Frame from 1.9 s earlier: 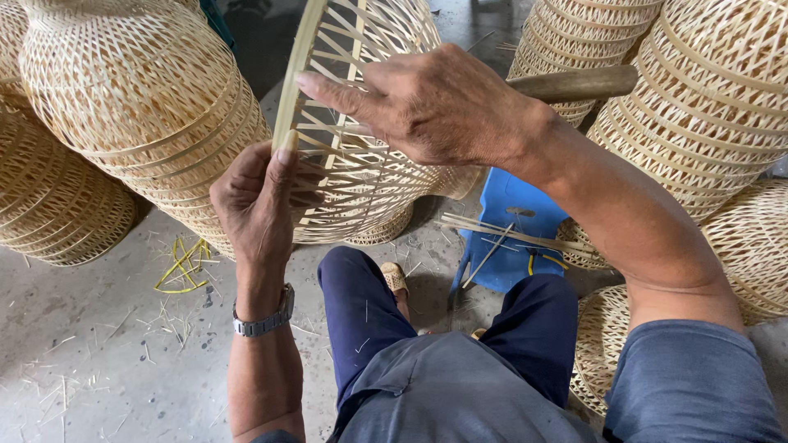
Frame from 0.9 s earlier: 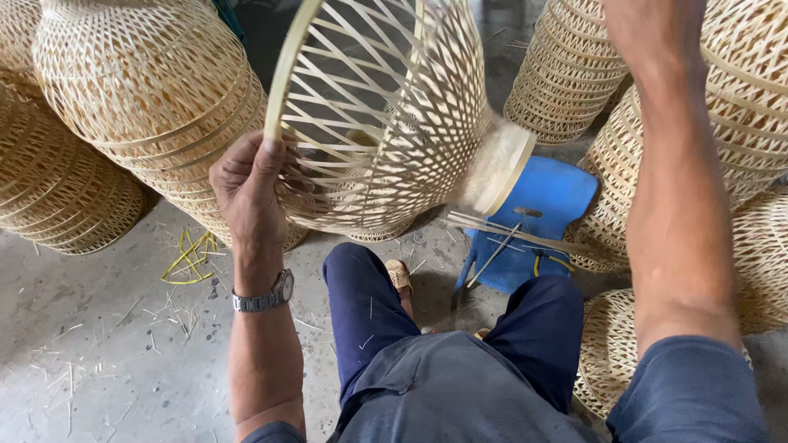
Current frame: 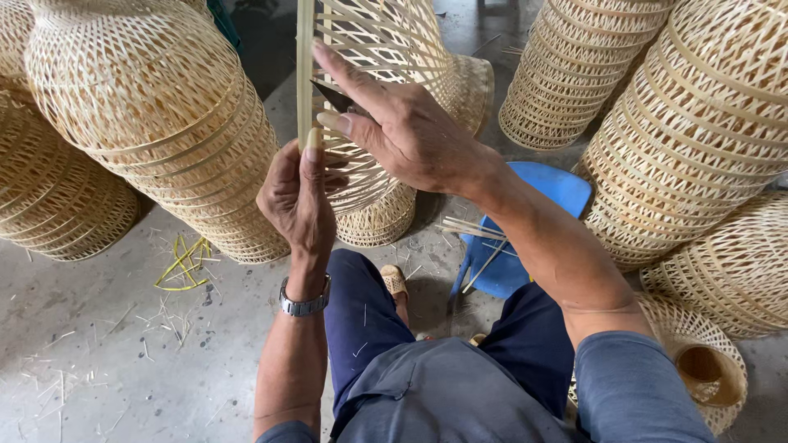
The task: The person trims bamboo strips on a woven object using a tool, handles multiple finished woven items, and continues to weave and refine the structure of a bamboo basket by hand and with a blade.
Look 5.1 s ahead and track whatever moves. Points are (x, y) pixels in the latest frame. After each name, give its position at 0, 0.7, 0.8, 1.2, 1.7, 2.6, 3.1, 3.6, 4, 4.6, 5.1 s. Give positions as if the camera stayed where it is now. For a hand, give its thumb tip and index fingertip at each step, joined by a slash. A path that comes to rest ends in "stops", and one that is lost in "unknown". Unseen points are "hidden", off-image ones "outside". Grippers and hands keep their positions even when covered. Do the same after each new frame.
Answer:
open-weave bamboo basket with narrow neck: (376, 68) (362, 105) (360, 105) (356, 110) (357, 110) (362, 87) (347, 125) (337, 114) (349, 112) (382, 116) (400, 110)
knife with wooden handle: (335, 98) (385, 58) (376, 84) (543, 174) (538, 181) (529, 195) (540, 163) (521, 183) (510, 195) (529, 191) (537, 191)
left hand: (310, 150)/(315, 135) (286, 156)/(296, 143) (284, 160)/(294, 146) (293, 162)/(300, 147) (292, 165)/(298, 153) (282, 170)/(289, 158) (270, 178)/(277, 165) (253, 201)/(259, 185) (251, 216)/(281, 195) (293, 135)/(301, 134) (206, 156)/(214, 151)
right hand: (335, 130)/(321, 52) (385, 73)/(386, 14) (372, 106)/(365, 40) (355, 112)/(334, 51) (354, 118)/(345, 59) (343, 149)/(321, 88) (343, 122)/(325, 45) (467, 83)/(495, 30) (473, 103)/(481, 100) (494, 102)/(503, 97) (510, 103)/(520, 100)

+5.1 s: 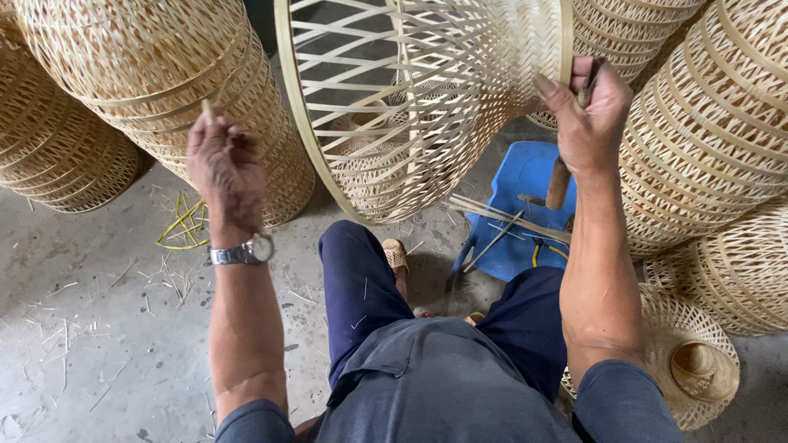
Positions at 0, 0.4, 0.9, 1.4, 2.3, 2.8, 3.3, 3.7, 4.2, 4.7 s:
open-weave bamboo basket with narrow neck: (419, 80) (424, 73) (433, 65) (434, 68) (406, 57) (366, 76) (363, 85) (359, 82) (359, 82) (373, 53)
knife with wooden handle: (559, 178) (559, 182) (548, 190) (550, 188) (490, 107) (652, 86) (615, 103) (631, 111) (637, 103) (600, 120)
left hand: (209, 117)/(217, 112) (256, 116)/(271, 102) (286, 77)/(299, 66) (287, 80)/(291, 59) (273, 83)/(267, 58) (260, 84)/(254, 53) (256, 85)/(252, 57) (246, 79)/(242, 54) stops
right hand: (540, 81)/(551, 78) (542, 84)/(554, 81) (547, 105)/(560, 101) (558, 112)/(574, 109) (487, 115)/(513, 44) (412, 101)/(375, 12) (409, 78)/(366, 35) (408, 108)/(367, 38) (404, 113)/(359, 20) (402, 101)/(354, 70)

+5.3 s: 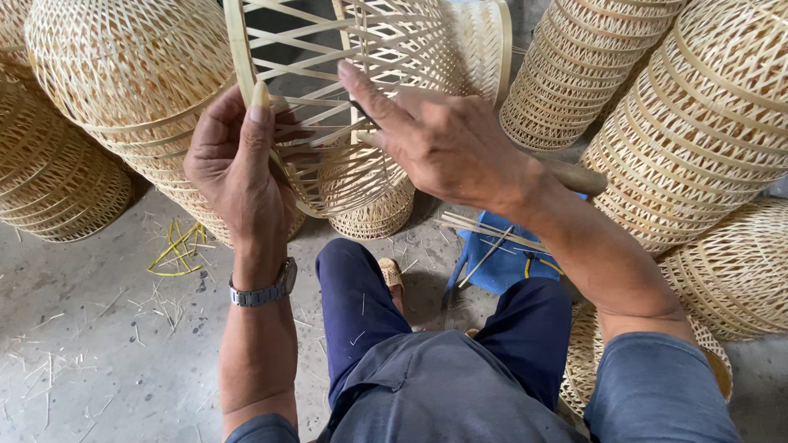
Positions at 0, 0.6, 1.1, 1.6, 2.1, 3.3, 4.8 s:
open-weave bamboo basket with narrow neck: (369, 68) (372, 83) (358, 81) (357, 92) (347, 106) (358, 105) (401, 85)
knife with wooden handle: (564, 175) (556, 171) (628, 163) (602, 129) (607, 119) (590, 98) (557, 200)
left hand: (257, 108)/(253, 83) (263, 111)/(259, 88) (242, 115)/(237, 93) (245, 115)/(240, 90) (239, 110)/(235, 85) (233, 110)/(229, 84) (255, 126)/(257, 104)
right hand: (370, 143)/(348, 76) (407, 116)/(376, 92) (449, 92)/(442, 22) (387, 132)/(347, 59) (393, 97)/(354, 50) (401, 110)/(385, 69) (509, 100)/(526, 99)

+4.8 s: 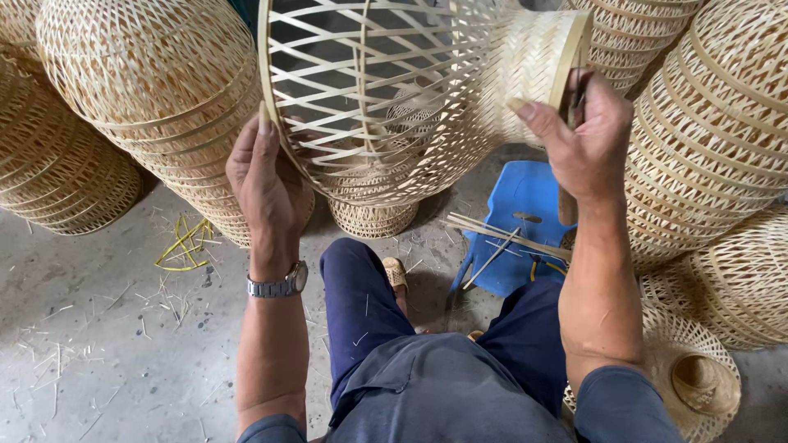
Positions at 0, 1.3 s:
knife with wooden handle: (568, 203) (580, 127)
left hand: (267, 125)/(270, 103) (297, 130)/(297, 109)
right hand: (521, 102)/(538, 101) (535, 122)/(555, 120)

